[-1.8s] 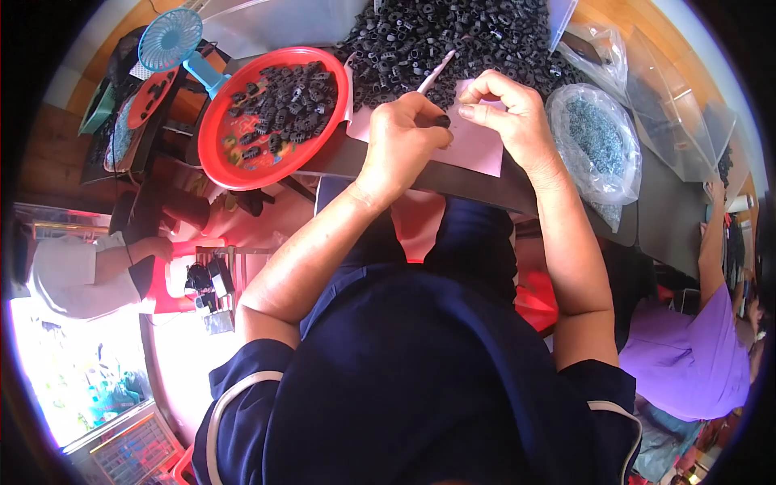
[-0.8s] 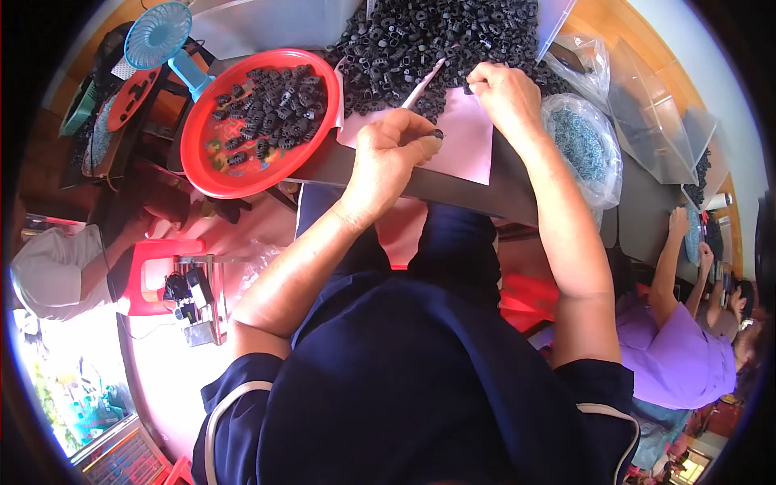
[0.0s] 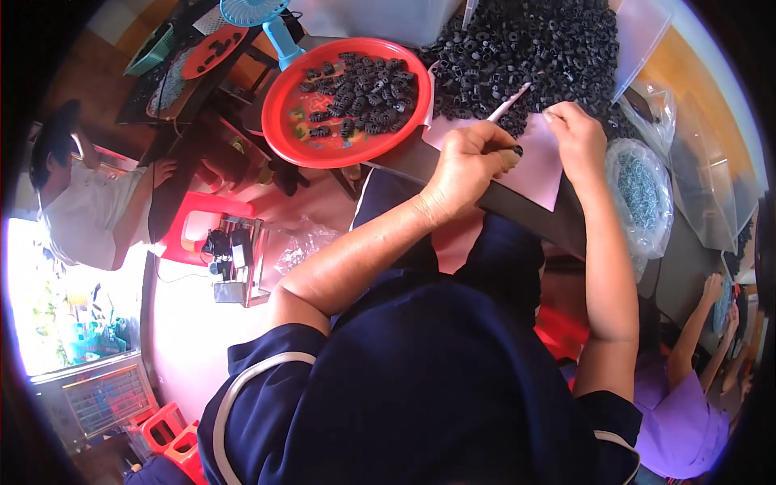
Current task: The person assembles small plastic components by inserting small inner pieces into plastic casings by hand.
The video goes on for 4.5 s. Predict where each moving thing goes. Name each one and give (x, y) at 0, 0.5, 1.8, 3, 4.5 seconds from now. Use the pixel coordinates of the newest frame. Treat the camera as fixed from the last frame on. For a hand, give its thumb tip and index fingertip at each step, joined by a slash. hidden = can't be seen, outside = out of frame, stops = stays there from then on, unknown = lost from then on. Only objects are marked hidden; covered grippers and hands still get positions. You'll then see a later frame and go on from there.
black plastic casing: (515, 150) (513, 128) (520, 149) (516, 150) hidden
small black plastic piece: (530, 124) (519, 123) (526, 145) hidden hidden
left hand: (516, 158)/(512, 147) (512, 132)/(510, 126) (516, 152)/(513, 149) (514, 153)/(512, 148) (420, 83)/(426, 66)
right hand: (547, 117)/(549, 119) (531, 112)/(521, 113) (535, 143)/(530, 134) (536, 150)/(530, 142) (611, 168)/(617, 159)

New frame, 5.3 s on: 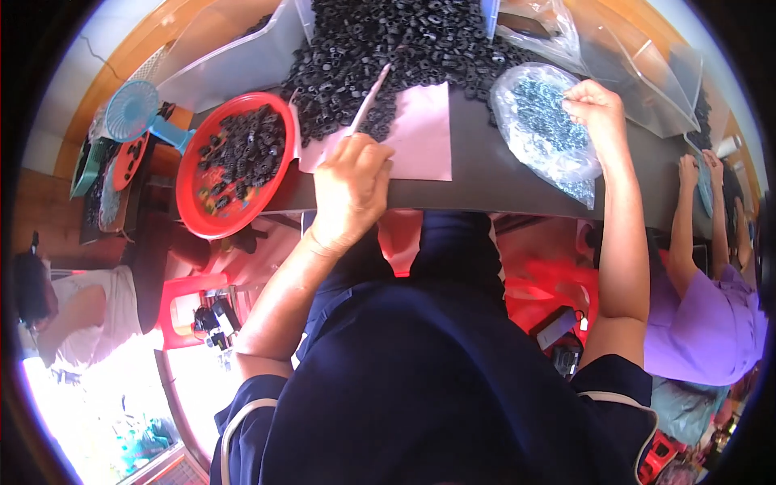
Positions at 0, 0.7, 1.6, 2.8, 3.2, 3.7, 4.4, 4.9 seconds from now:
bunch of small metal springs: (565, 102) (414, 93) (416, 106) (418, 106) (417, 106) (422, 99) (428, 89) (421, 88)
left hand: (383, 163)/(386, 155) (409, 106)/(403, 96) (417, 118)/(410, 107) (421, 111)/(413, 112) (412, 109)/(407, 110) (451, 133)/(449, 123) (429, 96)/(425, 99) (412, 88)/(415, 94)
right hand: (562, 103)/(562, 98) (425, 89)/(421, 87) (426, 91)/(415, 90) (422, 92)/(415, 86) (430, 93)/(418, 81) (447, 73)/(446, 64) (431, 86)/(424, 82) (426, 88)/(417, 74)

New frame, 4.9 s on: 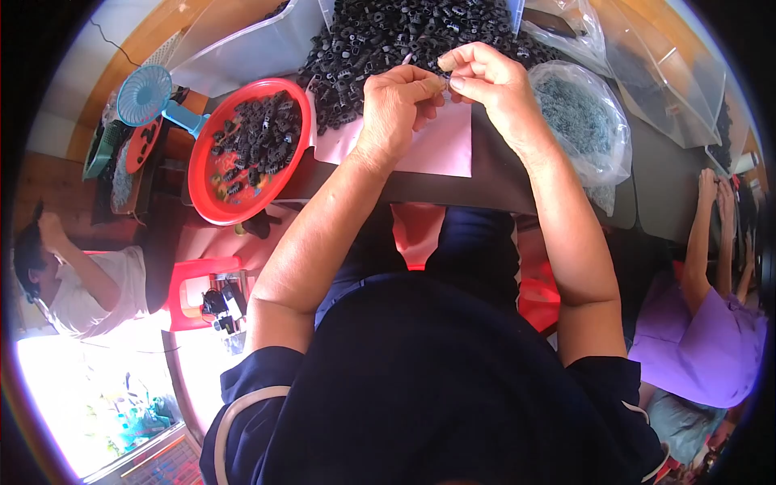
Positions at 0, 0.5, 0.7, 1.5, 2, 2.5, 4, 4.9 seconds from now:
bunch of small metal springs: (446, 80) (455, 82) (451, 81) (442, 101) stops
left hand: (437, 79)/(439, 86) (443, 77)/(445, 87) (441, 77)/(444, 87) (417, 67)/(422, 69) (434, 99)/(432, 87) (446, 66)/(446, 75) (475, 69)/(468, 61) (433, 95)/(430, 86)
right hand: (451, 81)/(443, 66) (460, 79)/(454, 63) (460, 80)/(456, 61) (462, 85)/(455, 70) (467, 78)/(457, 69) (461, 71)/(452, 59) (476, 56)/(484, 50) (441, 86)/(439, 76)

